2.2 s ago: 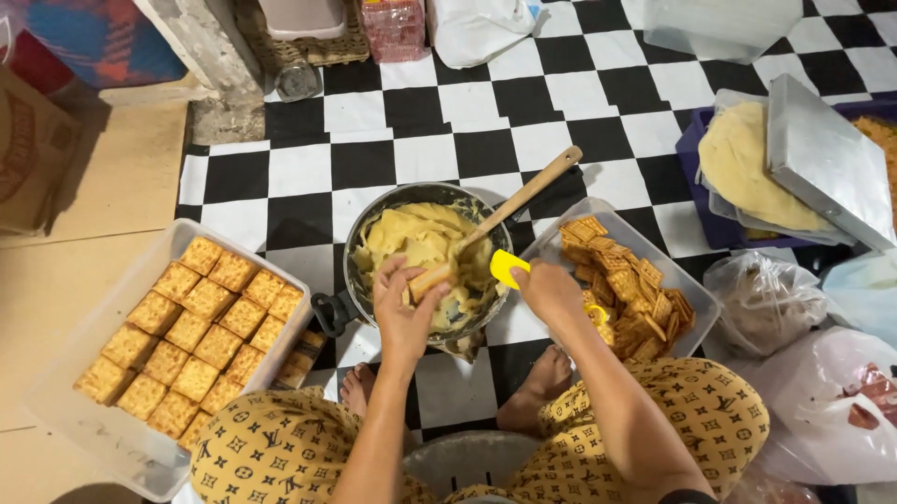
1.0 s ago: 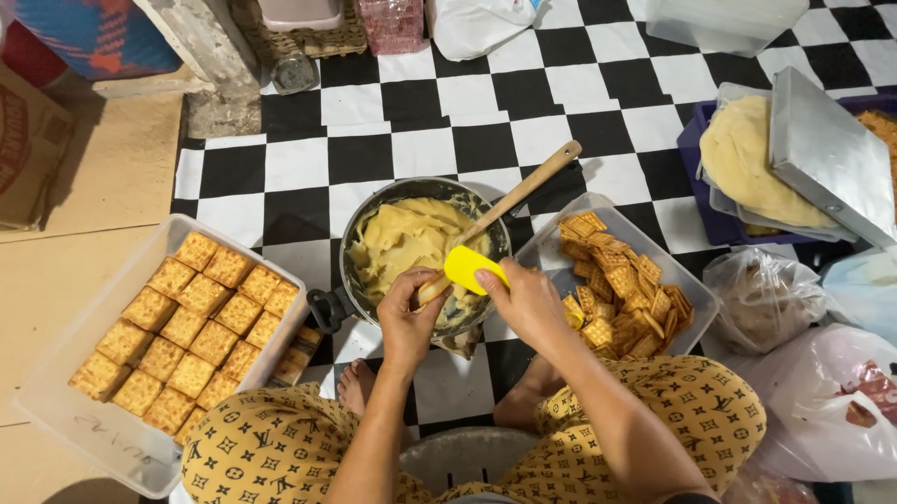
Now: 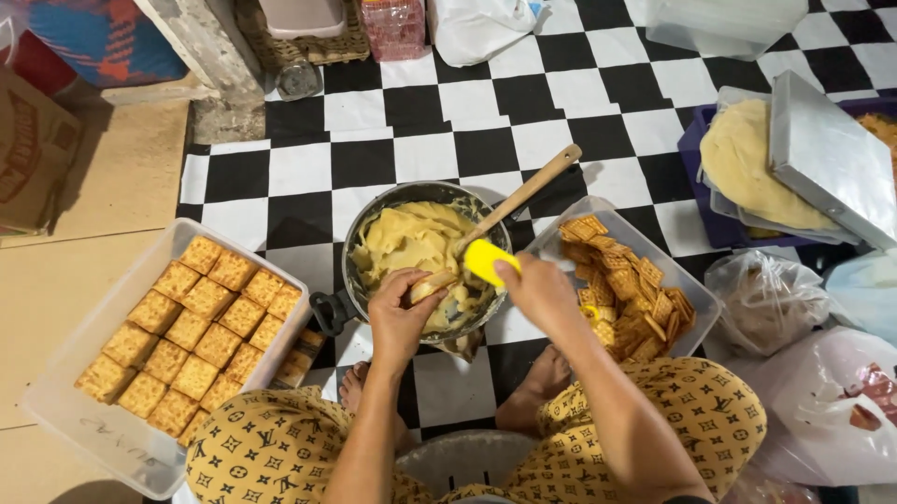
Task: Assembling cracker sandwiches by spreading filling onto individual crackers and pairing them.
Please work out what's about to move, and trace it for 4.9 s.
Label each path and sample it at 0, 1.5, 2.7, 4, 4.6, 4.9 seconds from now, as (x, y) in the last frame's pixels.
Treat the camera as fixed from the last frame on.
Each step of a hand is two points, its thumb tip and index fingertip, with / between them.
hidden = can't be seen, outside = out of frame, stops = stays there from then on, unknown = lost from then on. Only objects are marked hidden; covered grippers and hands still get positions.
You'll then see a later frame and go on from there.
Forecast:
yellow spatula: (489, 262) (497, 272) (643, 205) (428, 241) (395, 262) (381, 275)
filled cracker sandwich: (430, 286) (169, 339) hidden (174, 327) stops
square golden cracker: hidden hidden hidden (315, 316) (294, 314) (284, 317)
left hand: (445, 292)/(427, 274) (168, 341)/(176, 349) (564, 298)/(551, 295) (310, 329)/(298, 304) (276, 324)/(280, 306) (271, 328)/(273, 313)
right hand: (497, 263)/(515, 271) (513, 282)/(535, 289) (660, 230)/(647, 239) (453, 249)/(448, 232) (409, 266)/(413, 275) (384, 274)/(384, 281)

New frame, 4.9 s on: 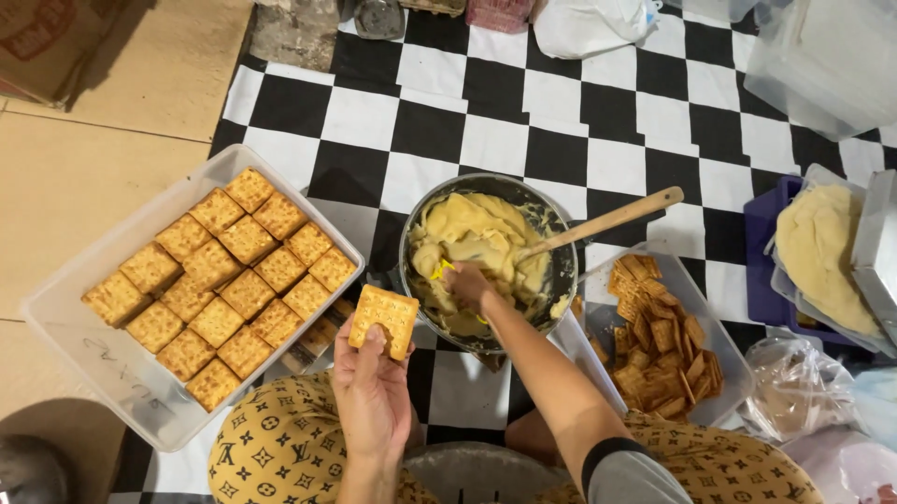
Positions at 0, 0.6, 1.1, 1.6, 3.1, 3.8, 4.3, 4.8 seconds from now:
yellow spatula: (442, 272) (454, 245) (506, 293) (529, 336) (579, 328) (535, 328) (564, 308) (525, 315)
square golden cracker: (384, 321) (390, 315) (474, 306) (474, 318) (467, 308) (482, 319) (470, 310) (436, 307)
left hand: (372, 333)/(368, 311) (380, 323)/(380, 311) (448, 292)/(461, 277) (450, 301)/(466, 289) (427, 304)/(446, 284) (447, 315)/(466, 292) (436, 306)/(449, 285) (408, 295)/(421, 281)
right hand: (446, 272)/(442, 279) (467, 249)/(457, 248) (527, 323)/(516, 302) (571, 326)/(549, 319) (575, 358)/(577, 344) (539, 362)/(547, 340) (560, 335)/(561, 325) (540, 344)/(539, 323)

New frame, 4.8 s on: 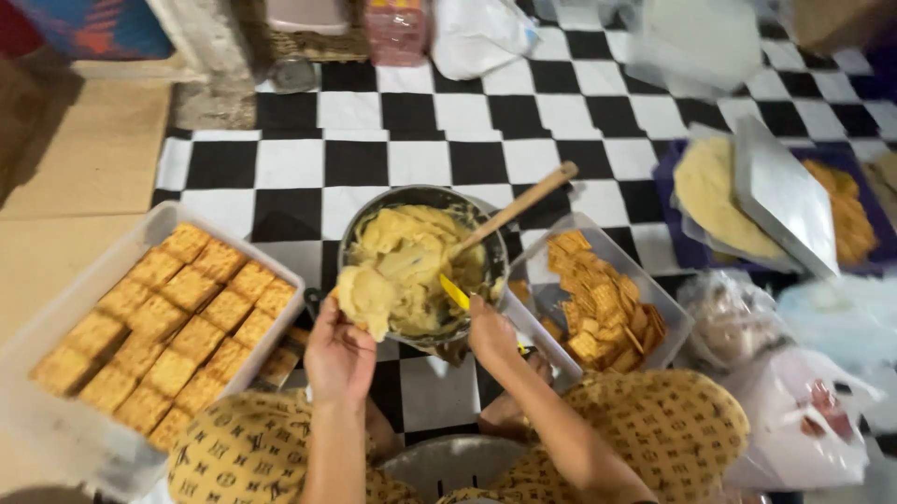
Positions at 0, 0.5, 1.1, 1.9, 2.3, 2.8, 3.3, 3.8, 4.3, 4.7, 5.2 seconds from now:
square golden cracker: (363, 301) (369, 300) (398, 295) (414, 301) (433, 305) (435, 316) (440, 319) (440, 323) (436, 325) (437, 327) (407, 324)
square golden cracker: hidden hidden hidden (541, 240) (490, 260) (455, 309) (442, 313) (441, 319) (438, 318) (439, 319) (408, 315)
left hand: (333, 297)/(343, 281) (338, 306)/(350, 291) (366, 299)/(374, 288) (381, 301)/(393, 291) (398, 306)/(411, 294) (404, 311)/(418, 299) (453, 325)/(434, 303) (448, 336)/(425, 306) (440, 326)/(420, 307) (443, 328)/(422, 310) (414, 309)/(400, 309)
right hand: (482, 317)/(478, 299) (496, 266)/(493, 266) (548, 299)/(548, 295) (561, 245)/(561, 240) (516, 269)/(507, 256) (472, 310)/(471, 268) (451, 328)/(462, 288) (442, 343)/(451, 306) (446, 330)/(449, 307) (447, 331)/(453, 311) (453, 294)/(454, 279)

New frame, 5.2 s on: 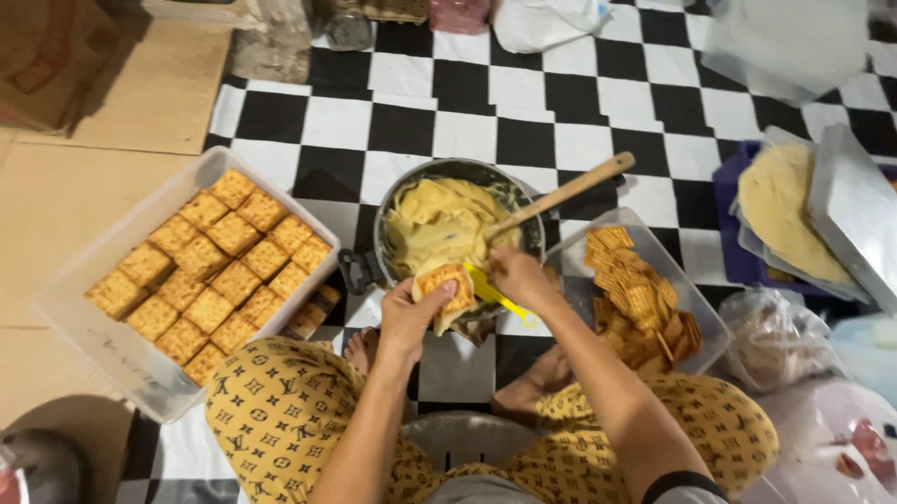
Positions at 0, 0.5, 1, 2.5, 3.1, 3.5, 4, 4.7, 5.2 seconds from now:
yellow spatula: (484, 286) (484, 264) (540, 244) (530, 243) (529, 246) (532, 246) (530, 263) (525, 248) (537, 254)
square golden cracker: (444, 298) (442, 289) (454, 262) (463, 259) (458, 262) (458, 258) (450, 253) (451, 261) (448, 231)
square golden cracker: (447, 290) (444, 282) (449, 261) (456, 259) (453, 265) (454, 262) (451, 248) (448, 265) (444, 239)
left hand: (454, 285)/(440, 283) (458, 277)/(441, 277) (470, 264)/(450, 235) (469, 266)/(459, 245) (471, 267)/(457, 245) (471, 265)/(464, 245) (470, 252)/(448, 242) (471, 267)/(465, 246) (461, 245)/(441, 229)
right hand: (491, 277)/(493, 263) (498, 281)/(503, 264) (533, 271)/(531, 266) (512, 263)/(521, 271) (507, 266)/(514, 276) (509, 268)/(515, 273) (525, 273)/(533, 281) (499, 270)/(512, 274) (527, 266)/(534, 278)

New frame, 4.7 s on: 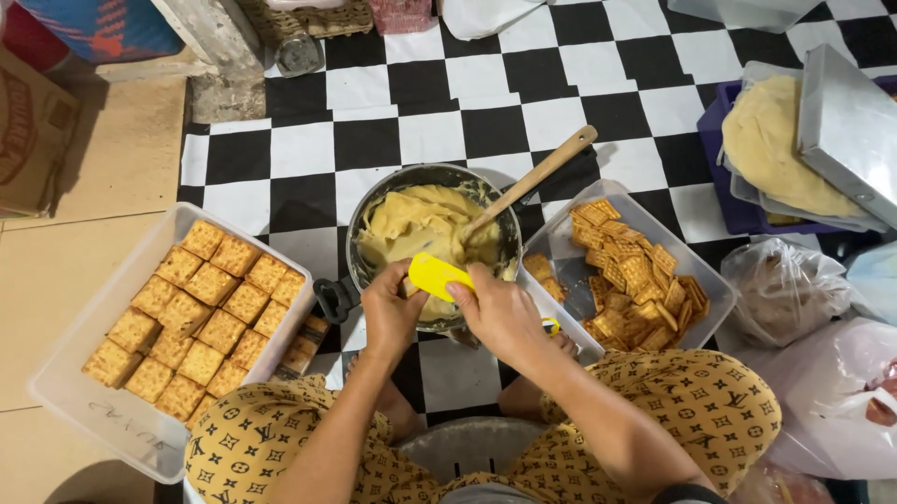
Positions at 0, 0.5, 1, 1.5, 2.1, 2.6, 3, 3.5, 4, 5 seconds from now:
yellow spatula: (439, 276) (495, 260) (484, 252) (451, 272) (512, 270) (461, 265) (466, 263) (518, 272) (452, 269) (516, 272)
square golden cracker: (411, 284) (400, 256) (419, 284) (418, 284) (418, 283) (422, 281) (424, 283) (416, 287) (420, 281) (426, 272)
square golden cracker: (408, 288) (397, 264) (419, 278) (418, 289) (418, 278) (425, 286) (427, 289) (416, 281) (423, 286) (429, 279)
left hand: (432, 286)/(422, 267) (415, 267)/(392, 255) (436, 293)/(413, 270) (435, 289)/(426, 268) (435, 278)/(411, 264) (438, 289)/(425, 270) (439, 289)/(425, 270) (436, 281)/(410, 274) (440, 290)/(427, 273) (441, 282)/(423, 266)
right hand: (453, 286)/(473, 286) (502, 268)/(514, 278) (491, 262)/(510, 269) (463, 280)/(482, 292) (521, 271)/(533, 279) (470, 272)/(492, 273) (474, 272)/(493, 277) (524, 274)/(538, 283) (467, 272)/(484, 288) (526, 276)/(541, 282)

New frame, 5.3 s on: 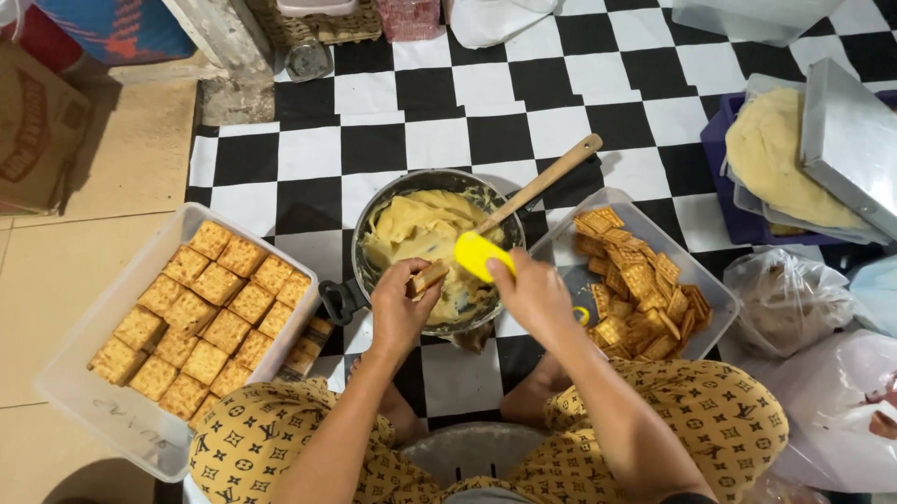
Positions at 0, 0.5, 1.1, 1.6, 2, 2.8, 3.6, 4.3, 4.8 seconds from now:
yellow spatula: (482, 256) (478, 261) (505, 247) (454, 278) (504, 256) (495, 252) (493, 252) (470, 269) (516, 266)
left hand: (438, 284)/(425, 268) (444, 285)/(431, 269) (455, 291)/(433, 269) (442, 290)/(430, 269) (444, 287)/(428, 269) (437, 279)/(414, 269) (440, 283)/(422, 268) (448, 290)/(433, 272) (434, 279)/(416, 268)
right hand: (487, 261)/(507, 270) (483, 269)/(500, 281) (513, 252)/(530, 261) (467, 285)/(489, 292) (512, 262)/(525, 273) (504, 258)/(521, 267) (502, 260)/(519, 274) (481, 273)/(499, 289) (525, 270)/(537, 279)

